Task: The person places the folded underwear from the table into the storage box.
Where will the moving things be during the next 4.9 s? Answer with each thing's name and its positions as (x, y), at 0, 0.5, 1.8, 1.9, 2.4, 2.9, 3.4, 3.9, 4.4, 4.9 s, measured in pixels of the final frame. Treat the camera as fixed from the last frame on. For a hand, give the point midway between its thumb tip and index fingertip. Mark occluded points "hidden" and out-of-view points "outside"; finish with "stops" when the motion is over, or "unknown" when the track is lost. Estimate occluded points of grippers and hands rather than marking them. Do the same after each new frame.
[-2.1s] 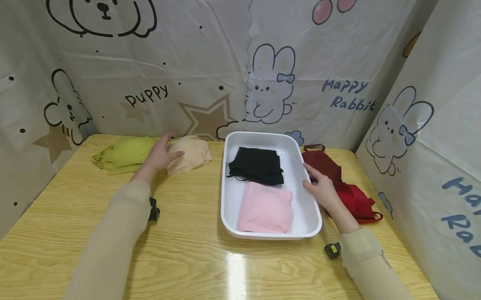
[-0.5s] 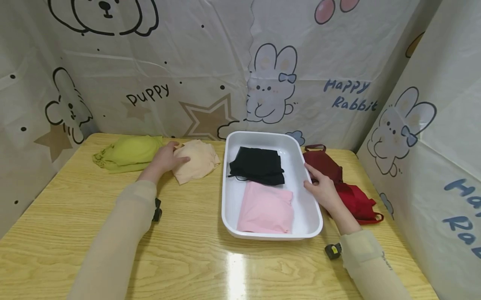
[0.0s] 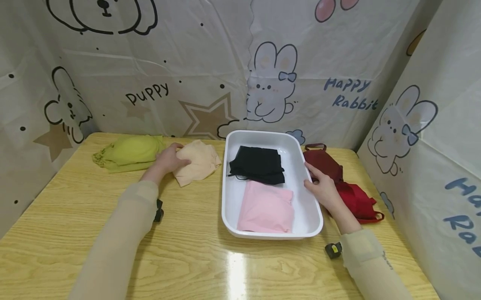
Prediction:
folded beige bra: (197, 161) (195, 161) (190, 160) (189, 159) (188, 158) (190, 159) (195, 158) (206, 158) (232, 168) (250, 182)
left hand: (188, 152) (187, 149) (188, 145) (187, 144) (185, 141) (188, 142) (193, 140) (204, 140) (228, 150) (248, 165)

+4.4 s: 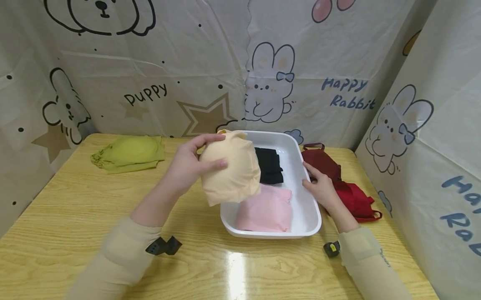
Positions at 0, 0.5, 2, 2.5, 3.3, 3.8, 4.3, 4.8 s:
folded beige bra: (230, 167) (249, 181) (267, 204) stops
left hand: (226, 150) (246, 165) (267, 191) (265, 195) (263, 195) (263, 191) (260, 182) (253, 171)

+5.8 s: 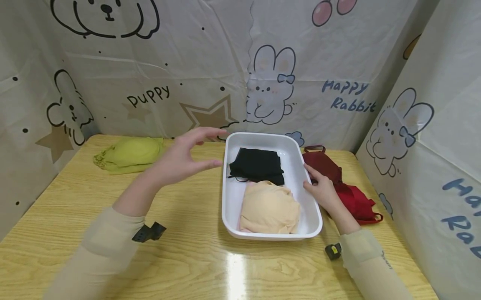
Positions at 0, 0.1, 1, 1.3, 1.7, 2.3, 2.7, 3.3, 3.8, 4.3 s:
folded yellow-green bra: (131, 154) (131, 154) (131, 154) (131, 154) (131, 154) (131, 154) (131, 154) (131, 154) (141, 152) (144, 153)
left hand: (224, 149) (220, 146) (172, 118) (158, 112) (140, 111) (131, 112) (129, 123) (133, 143) (138, 158) (141, 162)

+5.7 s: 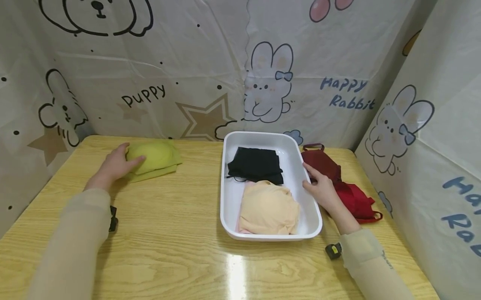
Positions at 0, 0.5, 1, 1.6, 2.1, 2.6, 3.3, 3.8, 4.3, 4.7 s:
folded yellow-green bra: (149, 158) (149, 159) (150, 161) (149, 159) (150, 155) (147, 152) (146, 148) (150, 144) (158, 139) (171, 136)
left hand: (140, 148) (140, 148) (142, 151) (145, 148) (144, 145) (143, 142) (144, 135) (147, 131) (154, 126) (165, 124)

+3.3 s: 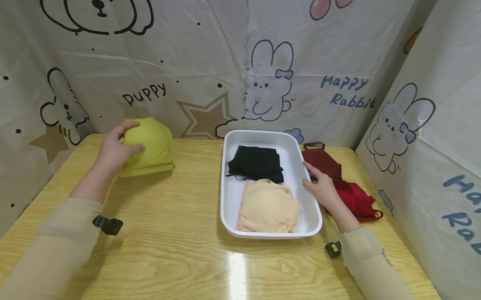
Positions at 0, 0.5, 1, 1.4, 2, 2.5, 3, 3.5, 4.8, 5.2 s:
folded yellow-green bra: (147, 147) (151, 142) (158, 137) (171, 134) (199, 133) (220, 138) (242, 144) (250, 145) (253, 155) (256, 160)
left hand: (144, 134) (147, 130) (155, 125) (165, 122) (189, 124) (209, 130) (231, 136) (242, 136) (252, 143) (252, 149)

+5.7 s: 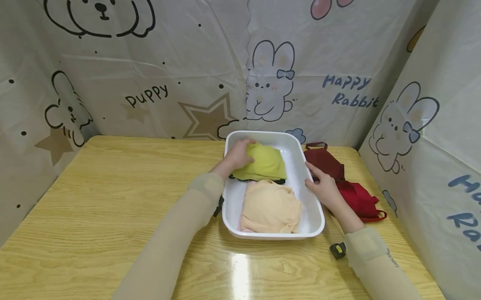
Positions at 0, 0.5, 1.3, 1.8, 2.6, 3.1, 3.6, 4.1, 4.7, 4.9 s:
left hand: (254, 150) (254, 145) (244, 147) (232, 157) (229, 178) (231, 182) stops
right hand: (304, 170) (304, 170) (304, 170) (304, 170) (304, 170) (303, 170) (303, 170) (304, 167) (318, 165) (323, 163)

